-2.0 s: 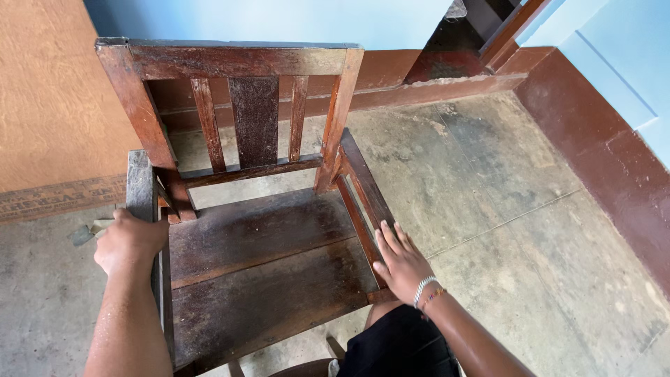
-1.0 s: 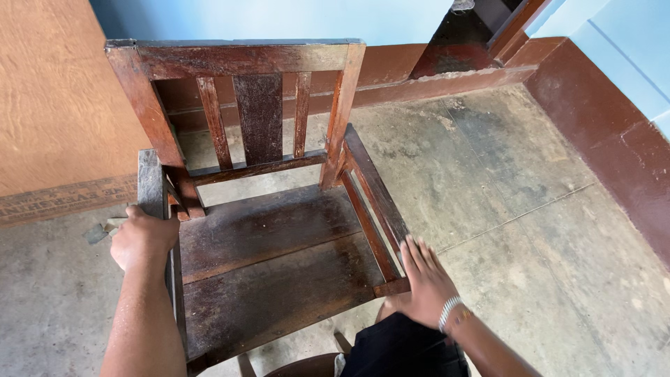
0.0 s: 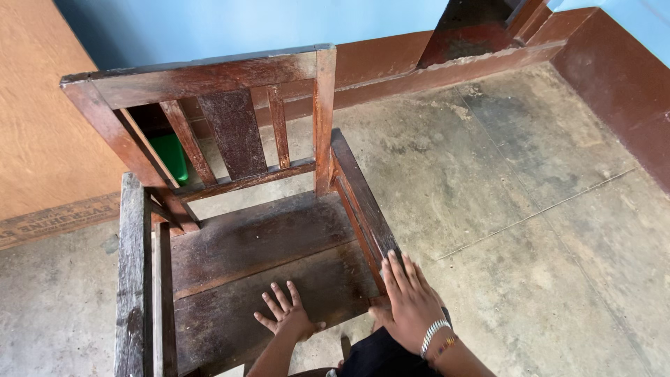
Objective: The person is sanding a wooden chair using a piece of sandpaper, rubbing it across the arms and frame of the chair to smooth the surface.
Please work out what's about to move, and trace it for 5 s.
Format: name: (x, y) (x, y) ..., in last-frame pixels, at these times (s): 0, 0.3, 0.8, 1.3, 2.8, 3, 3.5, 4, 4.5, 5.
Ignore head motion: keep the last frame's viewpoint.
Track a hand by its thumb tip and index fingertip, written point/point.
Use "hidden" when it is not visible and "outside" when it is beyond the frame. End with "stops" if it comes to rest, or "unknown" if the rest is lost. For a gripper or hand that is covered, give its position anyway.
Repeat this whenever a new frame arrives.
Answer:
folded piece of sandpaper: hidden hidden hidden hidden hidden hidden (404, 286) (407, 262) hidden hidden
right hand: (369, 308)/(387, 259) (345, 257)/(364, 211) (349, 252)/(368, 207) (366, 302)/(388, 252) (334, 225)/(358, 176) (330, 220)/(352, 170) (406, 290)/(403, 275) (409, 261)/(416, 249) (369, 210)/(383, 214) (351, 177)/(365, 156)

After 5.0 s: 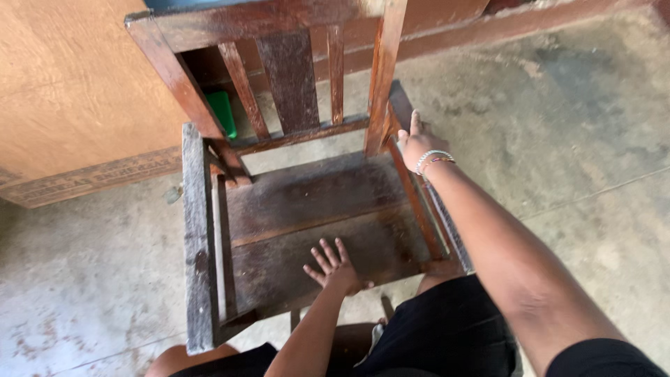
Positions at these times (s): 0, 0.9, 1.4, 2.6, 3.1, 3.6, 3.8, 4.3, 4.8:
folded piece of sandpaper: hidden hidden hidden hidden hidden (428, 167) (417, 150) (407, 148) (393, 117)
right hand: (401, 134)/(417, 111) (391, 110)/(408, 88) (419, 174)/(430, 147) (403, 99)/(408, 113) (448, 142)/(458, 153) (423, 186)/(440, 161) (414, 163)/(425, 143) (415, 158)/(415, 141) (402, 124)/(400, 108)

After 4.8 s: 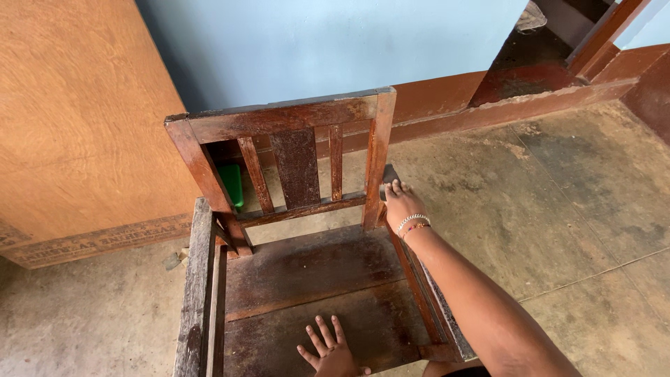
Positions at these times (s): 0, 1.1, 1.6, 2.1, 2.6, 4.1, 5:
folded piece of sandpaper: (386, 192) (407, 233) (396, 201) (447, 340) (403, 217) (394, 208) (415, 269)
left hand: (371, 370)/(329, 319) (360, 361)/(330, 314) (371, 368)/(329, 316) stops
right hand: (394, 199)/(392, 184) (414, 246)/(409, 225) (401, 209)/(393, 190) (454, 361)/(445, 332) (402, 224)/(400, 204) (396, 216)/(393, 200) (425, 285)/(409, 265)

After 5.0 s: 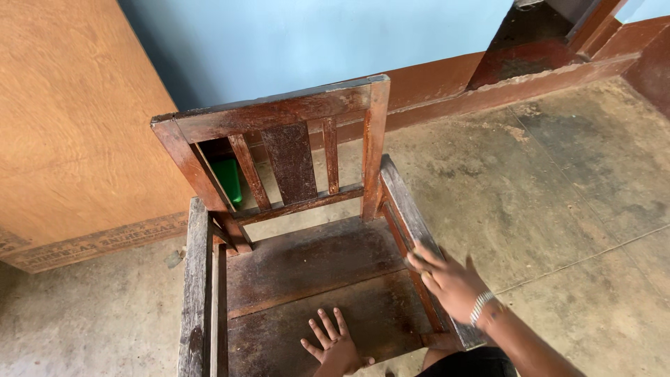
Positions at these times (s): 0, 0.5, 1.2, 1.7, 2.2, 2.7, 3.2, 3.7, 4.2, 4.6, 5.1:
folded piece of sandpaper: (415, 262) (486, 308) (450, 273) (467, 262) (421, 206) (391, 167) (386, 167) (382, 156) (383, 158) (390, 171) (390, 163)
left hand: (376, 360)/(333, 310) (374, 359)/(332, 308) (375, 358)/(333, 307) (374, 358)/(331, 306) (374, 358)/(331, 308) (341, 335)/(335, 310) (345, 322)/(333, 301) (343, 329)/(333, 308) (350, 324)/(335, 302) (347, 323)/(334, 302) (343, 342)/(334, 315)
right hand: (425, 278)/(408, 258) (496, 313)/(482, 313) (451, 278)/(448, 267) (474, 264)/(468, 254) (422, 211)/(430, 207) (387, 173)/(401, 171) (383, 177)/(394, 176) (387, 161)/(388, 161) (389, 160)/(392, 159) (389, 178)/(397, 179) (391, 169)/(398, 177)

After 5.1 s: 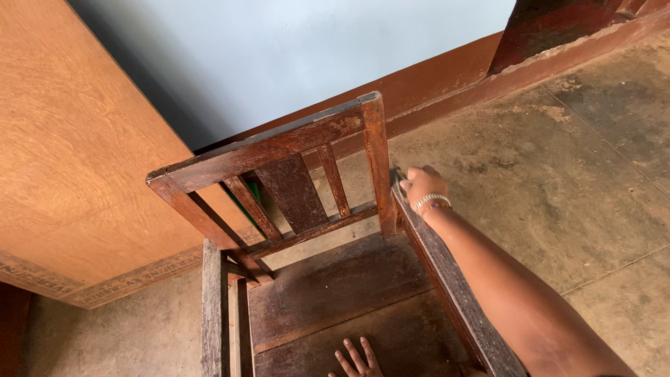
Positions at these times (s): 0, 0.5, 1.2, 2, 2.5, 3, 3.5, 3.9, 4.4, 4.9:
folded piece of sandpaper: (400, 176) (398, 178) (427, 245) (393, 173) (418, 199) (392, 171) (390, 167) (396, 182) (402, 173) (479, 292)
left hand: (375, 367)/(362, 338) (371, 366)/(360, 339) (365, 357)/(356, 333) (370, 353)/(359, 329) (377, 347)/(360, 326) (380, 347)/(361, 326) (378, 345)/(360, 324) (378, 344)/(360, 324) (376, 344)/(360, 324) (372, 344)/(361, 320)
right hand: (402, 182)/(410, 190) (398, 185)/(409, 187) (424, 247)/(440, 254) (392, 177)/(403, 177) (414, 205)/(429, 208) (399, 170)/(401, 168) (393, 170)/(400, 169) (393, 184)/(405, 185) (399, 176)/(412, 175) (472, 294)/(497, 306)

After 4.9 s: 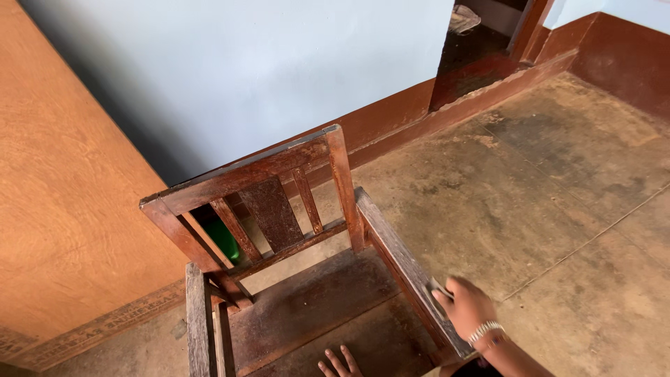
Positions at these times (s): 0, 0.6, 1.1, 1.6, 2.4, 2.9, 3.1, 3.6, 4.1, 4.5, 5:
folded piece of sandpaper: (440, 289) (419, 265) (370, 194) (366, 197) (461, 335) (430, 291) (414, 273) (460, 324) (440, 350) (416, 302) (408, 285)
left hand: (351, 362)/(339, 339) (345, 371)/(342, 340) (364, 359)/(346, 336) outside/(349, 349) outside/(262, 363) outside/(205, 360) outside/(203, 360) outside/(229, 362) outside/(231, 365) outside/(231, 372) outside/(228, 374)
right hand: (434, 292)/(455, 299) (417, 266)/(432, 274) (368, 196)/(379, 195) (367, 204)/(379, 205) (454, 336)/(482, 345) (424, 294)/(446, 301) (409, 275)/(430, 283) (451, 324)/(470, 325) (437, 353)/(450, 354) (415, 305)/(422, 303) (409, 292)/(417, 289)

